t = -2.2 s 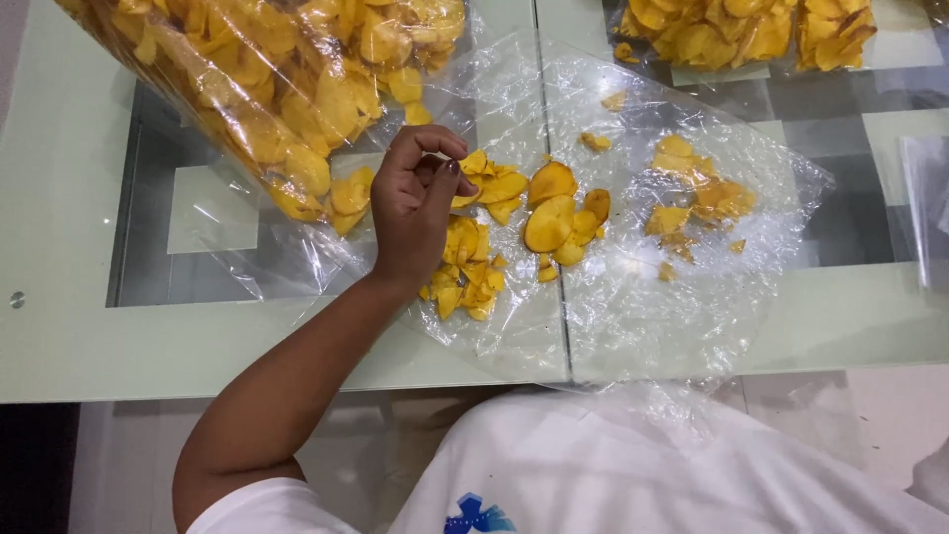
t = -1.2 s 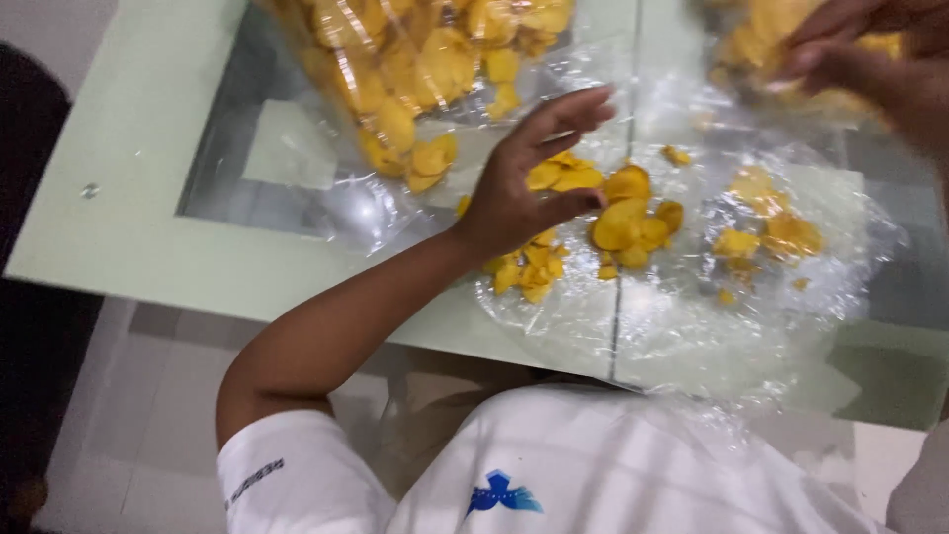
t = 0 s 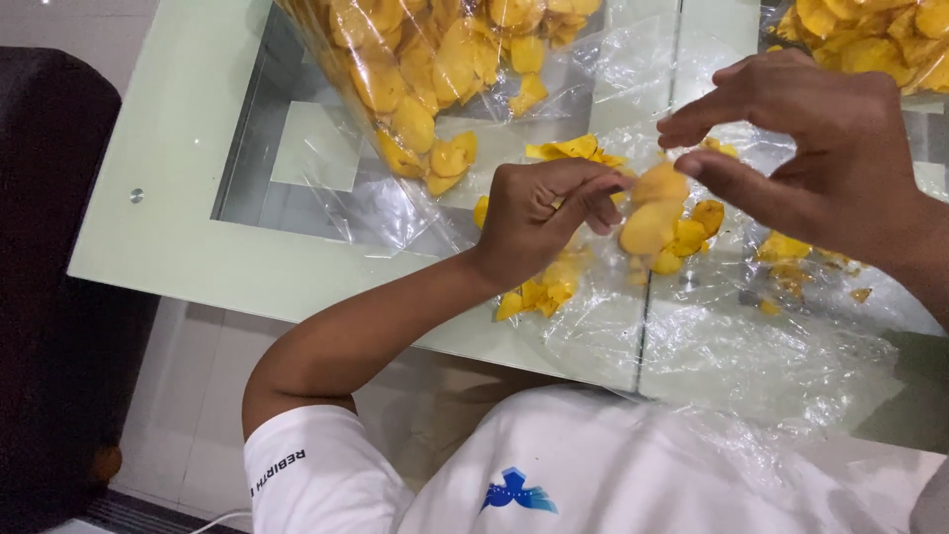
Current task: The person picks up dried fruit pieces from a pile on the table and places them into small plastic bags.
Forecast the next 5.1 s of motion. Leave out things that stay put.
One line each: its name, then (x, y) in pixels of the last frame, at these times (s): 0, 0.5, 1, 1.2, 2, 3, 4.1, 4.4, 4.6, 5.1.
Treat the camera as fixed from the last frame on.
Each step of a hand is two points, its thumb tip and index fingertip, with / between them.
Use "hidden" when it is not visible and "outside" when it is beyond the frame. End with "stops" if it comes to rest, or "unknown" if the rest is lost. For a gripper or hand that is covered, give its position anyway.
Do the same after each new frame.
small clear plastic bag: (641, 208) (641, 230) (640, 230) (639, 230) (642, 233) (641, 237) stops
left hand: (610, 186)/(631, 185) (622, 207)/(643, 181) (625, 212)/(643, 185) (624, 213)/(644, 189) (628, 212)/(646, 191) (624, 221)/(643, 195) (624, 223)/(638, 192) (630, 228)/(645, 197) (630, 229)/(643, 195) (629, 226)/(651, 198)
right hand: (670, 168)/(671, 133) (652, 188)/(672, 185) (648, 195)/(668, 192) (651, 192)/(670, 195) (660, 187)/(664, 202) (658, 197)/(661, 193) (648, 195)/(654, 196) (648, 203)/(660, 199) (651, 200)/(660, 199) (659, 208)/(664, 217)

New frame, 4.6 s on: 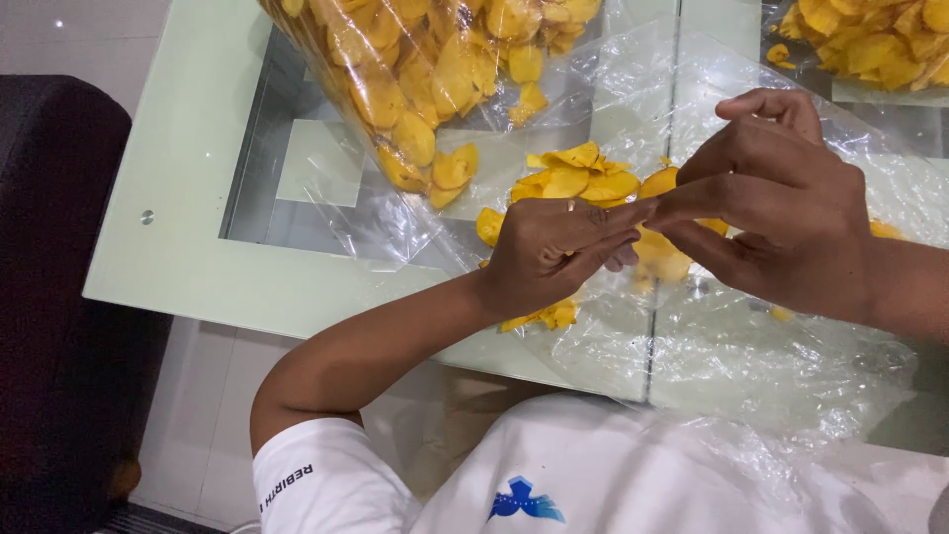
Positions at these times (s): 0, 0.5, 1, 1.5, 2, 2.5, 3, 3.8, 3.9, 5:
small clear plastic bag: (641, 252) (645, 255) (650, 272) (654, 283) (652, 285) (653, 289) (655, 294) (654, 295) (654, 292) (651, 280)
left hand: (630, 239)/(642, 207) (630, 238)/(650, 209) (634, 260)/(656, 238) (645, 274)/(664, 255) (644, 274)/(662, 254) (632, 287)/(661, 258) (644, 296)/(668, 266) (643, 297)/(668, 263) (642, 296)/(665, 260) (616, 281)/(650, 272)
right hand: (650, 212)/(659, 211) (658, 220)/(663, 229) (675, 237)/(680, 283) (701, 259)/(690, 298) (698, 264)/(684, 302) (699, 257)/(679, 303) (721, 258)/(674, 303) (690, 262)/(672, 307) (696, 263)/(671, 303) (676, 246)/(659, 249)

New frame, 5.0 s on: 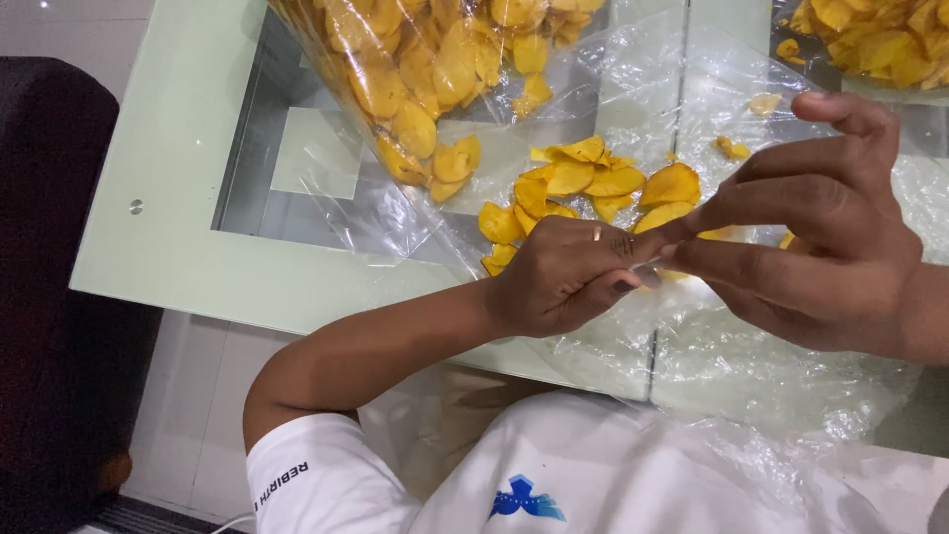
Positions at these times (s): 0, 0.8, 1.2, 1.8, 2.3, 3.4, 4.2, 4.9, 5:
left hand: (623, 282)/(656, 273) (645, 289)/(651, 266) (653, 295)/(658, 263) (659, 288)/(669, 247) (655, 293)/(663, 264) (657, 285)/(671, 249) (656, 287)/(667, 251) (650, 294)/(663, 261) (651, 298)/(659, 269)
right hand: (688, 248)/(669, 250) (658, 253)/(661, 258) (657, 264)/(664, 269) (654, 264)/(667, 262) (666, 276)/(669, 273) (664, 265)/(676, 274) (673, 267)/(669, 280) (661, 274)/(670, 281) (656, 273)/(665, 276)

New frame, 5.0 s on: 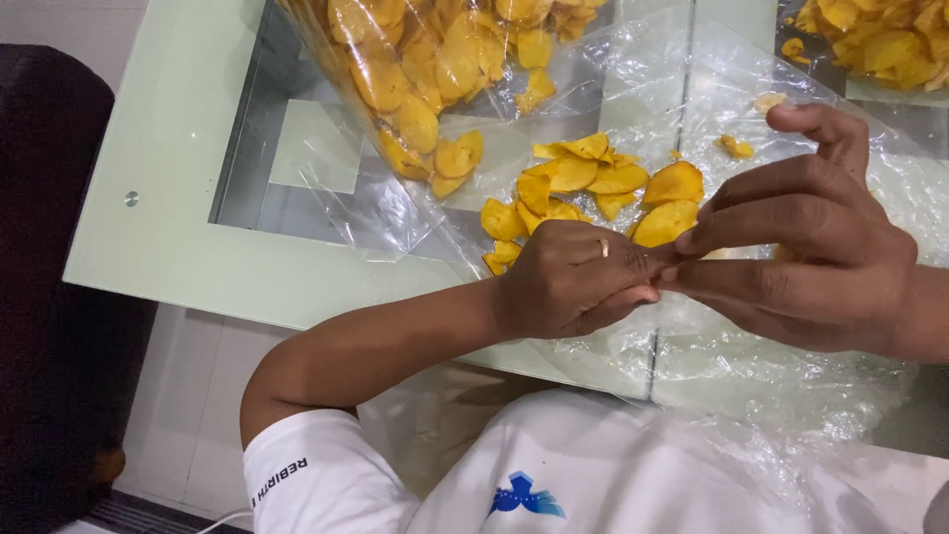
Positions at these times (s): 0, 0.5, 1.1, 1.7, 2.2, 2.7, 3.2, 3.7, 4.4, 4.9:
small clear plastic bag: (666, 289) (665, 288) (666, 288) (668, 288) (668, 289) (667, 291) (664, 291) (661, 293) (658, 295) (652, 303)
left hand: (653, 297)/(661, 268) (659, 297)/(662, 266) (663, 297)/(656, 272) (663, 288)/(668, 259) (654, 291)/(671, 256) (663, 296)/(666, 262) (661, 290)/(666, 257) (651, 292)/(658, 268) (647, 287)/(673, 255) (646, 295)/(692, 255)
right hand: (660, 271)/(669, 274) (655, 281)/(670, 272) (660, 284)/(670, 277) (669, 282)/(673, 283) (667, 270)/(674, 287) (671, 272)/(671, 288) (662, 277)/(669, 291) (667, 265)/(671, 296) (660, 269)/(669, 306) (722, 254)/(673, 302)

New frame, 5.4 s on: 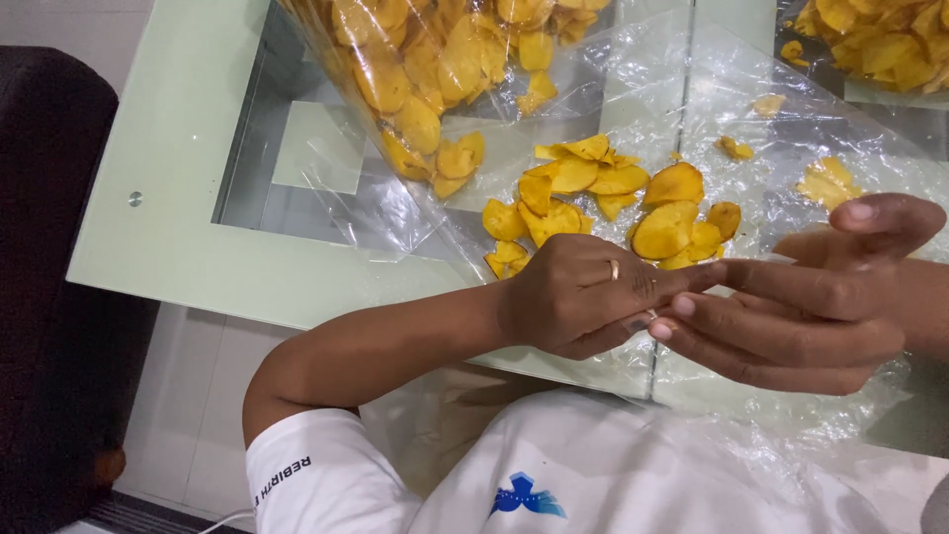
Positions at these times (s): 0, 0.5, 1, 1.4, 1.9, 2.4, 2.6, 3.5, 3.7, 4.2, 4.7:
small clear plastic bag: (649, 316) (650, 318) (652, 313) (647, 249) (643, 258) (650, 276) (650, 277) (634, 275) stops
left hand: (653, 317)/(697, 272) (650, 321)/(694, 276) (647, 310)/(682, 277) (643, 221)/(662, 207) (645, 230)/(639, 226) (656, 255)/(647, 250) (657, 259)/(649, 251) (662, 267)/(648, 260) (668, 278)/(653, 253) (664, 285)/(645, 257) (662, 278)/(653, 253)
right hand: (720, 297)/(724, 271) (711, 254)/(709, 243) (695, 298)/(668, 328) (745, 182)/(767, 214) (683, 222)/(661, 227) (678, 258)/(661, 255) (677, 270)/(661, 262) (663, 277)/(673, 260) (662, 272)/(675, 258) (650, 275)/(670, 266) (686, 282)/(677, 250)

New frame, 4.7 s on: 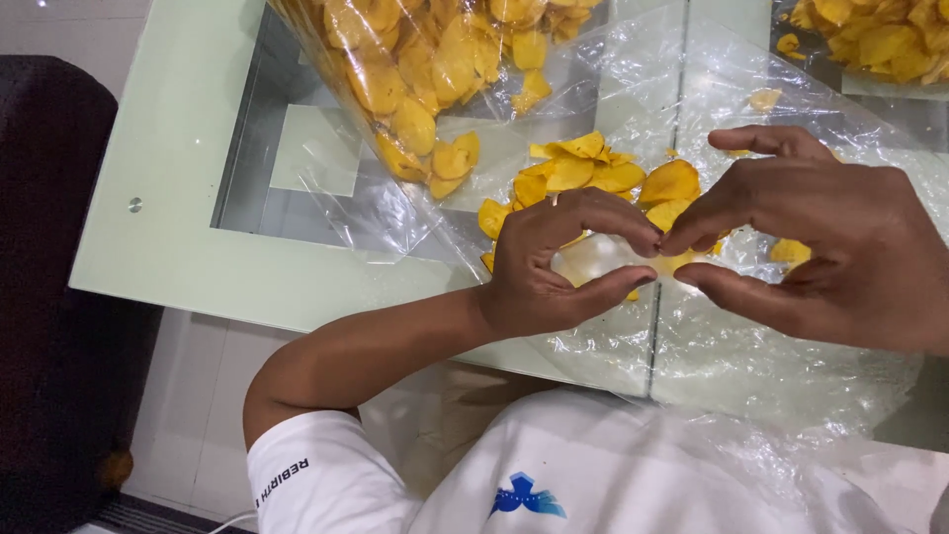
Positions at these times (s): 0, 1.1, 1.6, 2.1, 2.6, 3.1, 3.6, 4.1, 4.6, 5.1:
small clear plastic bag: (626, 264) (650, 271) (672, 260) (675, 267) (674, 269) (672, 305) (719, 330) stops
left hand: (655, 272)/(647, 246) (651, 263)/(661, 246) (663, 294)/(675, 286) (665, 307)/(672, 295) (662, 311)/(673, 291) (683, 282)/(685, 293) (760, 326)/(714, 333) (761, 319)/(721, 335) (760, 326)/(724, 341) (760, 330)/(738, 348)
right hand: (680, 275)/(671, 243) (701, 253)/(697, 258) (746, 289)/(715, 302) (778, 269)/(724, 313) (774, 283)/(711, 310) (709, 288)/(690, 287) (764, 321)/(735, 332) (766, 322)/(738, 336) (769, 328)/(739, 335) (772, 329)/(741, 342)

